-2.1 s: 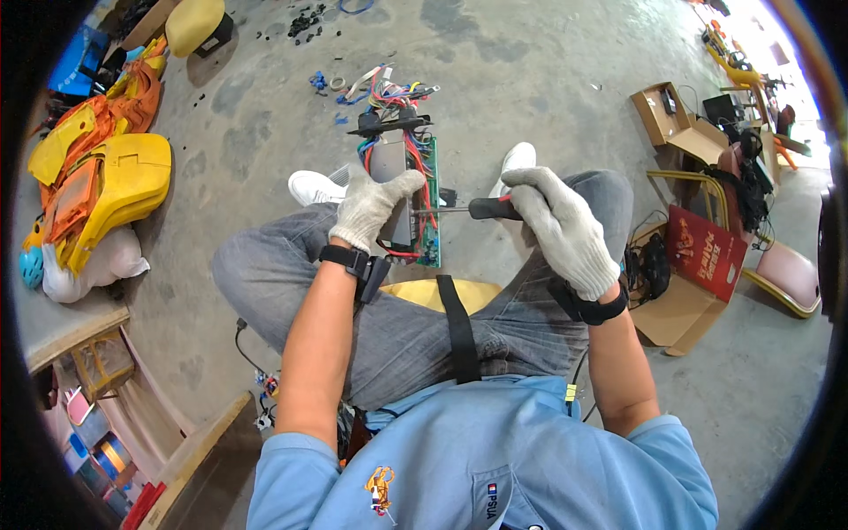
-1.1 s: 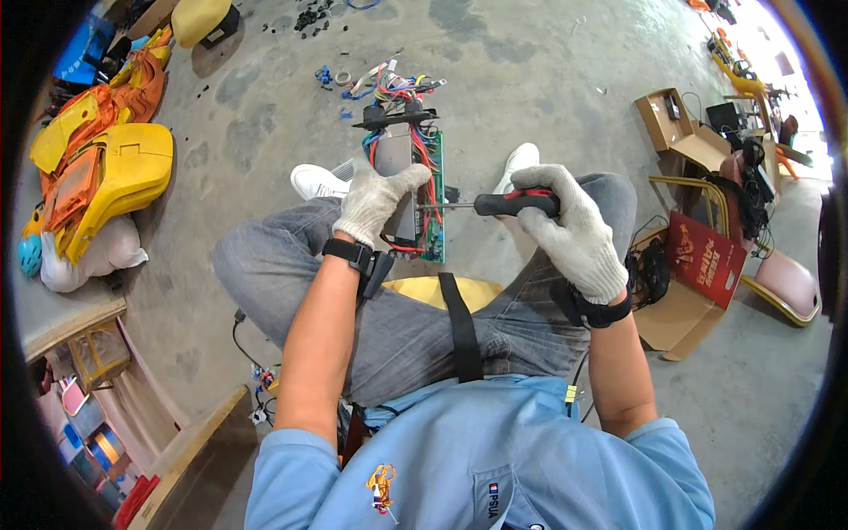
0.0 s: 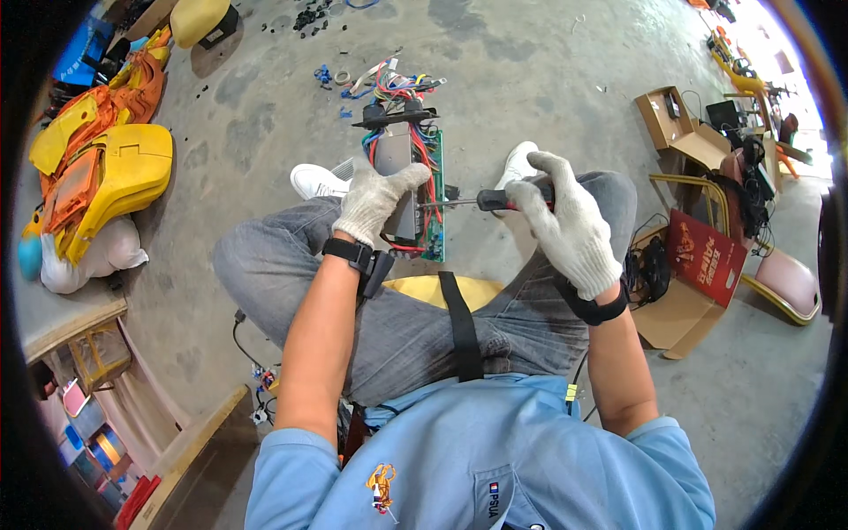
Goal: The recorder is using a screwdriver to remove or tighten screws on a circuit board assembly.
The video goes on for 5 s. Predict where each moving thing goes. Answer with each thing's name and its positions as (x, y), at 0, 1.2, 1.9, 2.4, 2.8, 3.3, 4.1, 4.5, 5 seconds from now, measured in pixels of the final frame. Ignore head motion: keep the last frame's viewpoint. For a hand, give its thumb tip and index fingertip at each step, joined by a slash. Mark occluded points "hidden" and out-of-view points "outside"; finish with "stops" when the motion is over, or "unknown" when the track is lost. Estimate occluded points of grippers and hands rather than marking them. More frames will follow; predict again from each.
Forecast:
right hand: (526, 195)/(533, 168) (521, 201)/(518, 179) (518, 215)/(520, 192) (522, 207)/(524, 177) (520, 209)/(524, 178) (517, 204)/(519, 171) stops

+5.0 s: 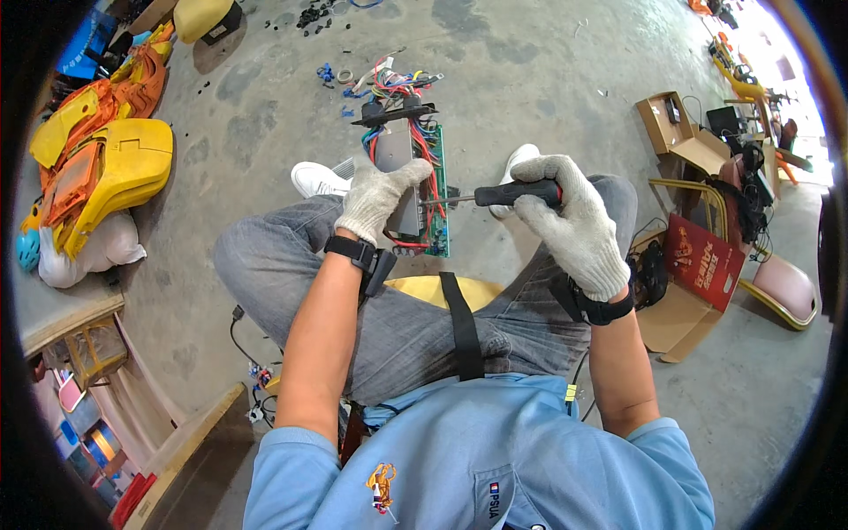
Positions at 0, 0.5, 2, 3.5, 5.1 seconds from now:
left hand: (434, 165)/(386, 150) (433, 165)/(382, 153) (426, 169)/(379, 160) (413, 173)/(371, 153) (415, 173)/(373, 155)
right hand: (526, 202)/(526, 175) (528, 203)/(526, 176) (526, 196)/(522, 169) (516, 184)/(513, 172) (517, 185)/(514, 176)

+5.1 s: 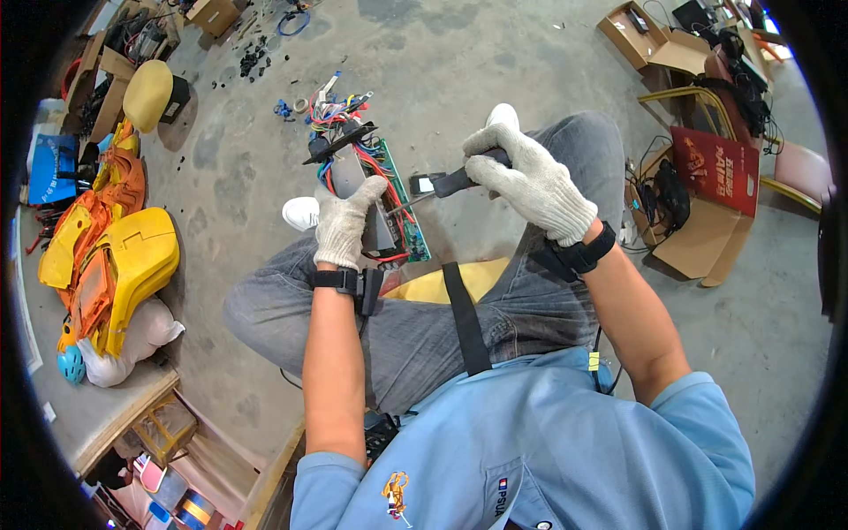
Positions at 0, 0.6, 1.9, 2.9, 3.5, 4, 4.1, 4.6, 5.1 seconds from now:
black and red screwdriver: (449, 183) (448, 183) (443, 187) (442, 186) (448, 182) (457, 167) (444, 175) (428, 185) (437, 181)
left hand: (382, 181)/(344, 175) (379, 182)/(345, 173) (383, 180)/(345, 174) (384, 179)/(347, 172) (382, 179)/(343, 170) (374, 172)/(354, 161) (379, 173)/(358, 160) (332, 161)/(366, 166) (326, 161)/(364, 159)
right hand: (472, 163)/(472, 153) (470, 173)/(469, 156) (472, 162)/(460, 146) (471, 164)/(462, 158) (476, 163)/(467, 152) (450, 205)/(442, 189) (424, 206)/(429, 197) (411, 217)/(404, 202) (418, 215)/(415, 200)

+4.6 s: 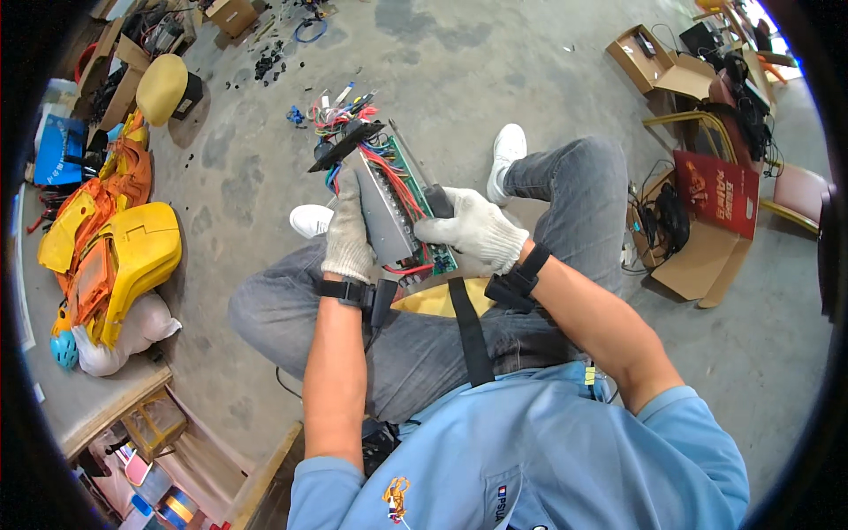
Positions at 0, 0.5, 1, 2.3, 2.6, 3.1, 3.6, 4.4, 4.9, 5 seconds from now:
circuit board assembly with metal housing and wires: (384, 193) (380, 192) (389, 191) (361, 184) (356, 185) (357, 184) (358, 184) (359, 188) stops
black and red screwdriver: (437, 199) (446, 195) (447, 205) (478, 223) (472, 225) (461, 223) (459, 223) (444, 202) stops
left hand: (344, 170)/(377, 177) (338, 169)/(375, 170) (404, 183)/(394, 183) (383, 185)/(346, 191) (381, 182)/(343, 188) (384, 185)/(339, 190) stops
right hand: (419, 229)/(412, 215) (427, 228)/(423, 213) (428, 223)/(431, 211) (491, 240)/(481, 208) (495, 239)/(485, 213) (480, 234)/(473, 214) (477, 233)/(470, 213) (474, 199)/(467, 170) (486, 181)/(480, 169) (478, 191)/(475, 171)

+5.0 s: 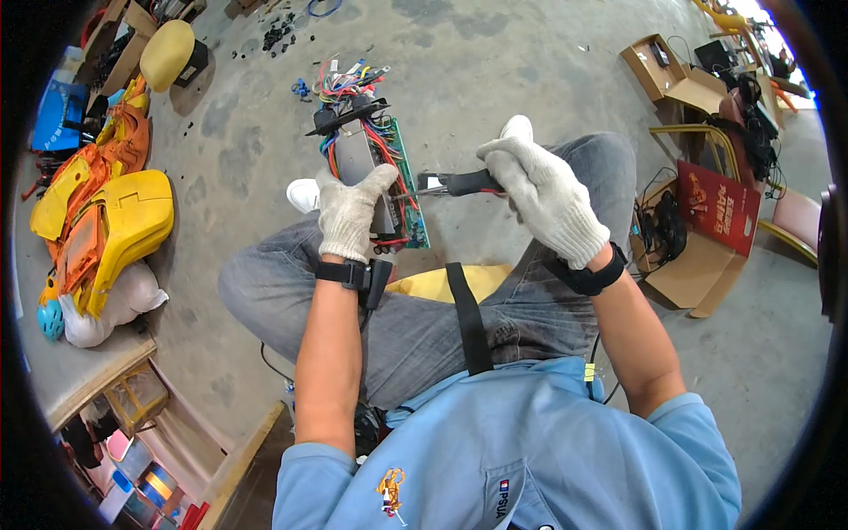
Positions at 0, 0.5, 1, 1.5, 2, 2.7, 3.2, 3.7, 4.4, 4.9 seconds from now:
black and red screwdriver: (462, 183) (465, 181) (465, 180) (466, 179) (467, 179) (465, 180) (463, 180) (468, 176) (465, 177) (503, 136)
right hand: (492, 176)/(490, 155) (488, 176)/(488, 150) (497, 176)/(495, 145) (498, 171)/(491, 145) (500, 169)/(494, 152) (497, 166)/(495, 147) (490, 175)/(487, 149) (499, 168)/(497, 146) (493, 172)/(490, 149) (534, 126)/(531, 117)

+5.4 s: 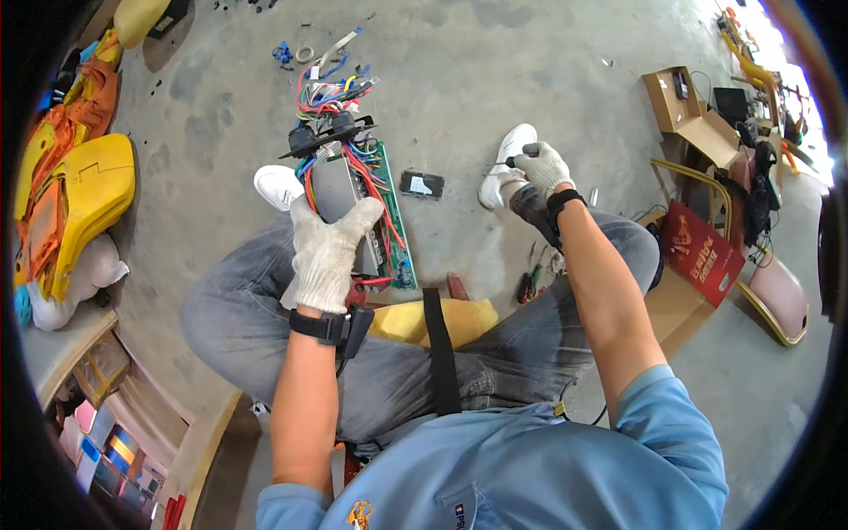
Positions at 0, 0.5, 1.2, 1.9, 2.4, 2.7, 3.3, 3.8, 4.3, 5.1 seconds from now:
black and red screwdriver: (513, 162) (515, 165) (555, 178) (474, 239) stops
left hand: (378, 204)/(319, 189) (381, 200)/(333, 187) (381, 186)/(347, 179) (389, 199)/(347, 176) stops
right hand: (516, 157)/(524, 152) (517, 158)/(527, 155) (589, 193)/(579, 170) (503, 252)/(506, 218) (507, 245)/(504, 232) (506, 245)/(503, 236) (508, 247)/(510, 209) (509, 253)/(502, 230) (515, 239)/(515, 214) (511, 241)/(518, 207)

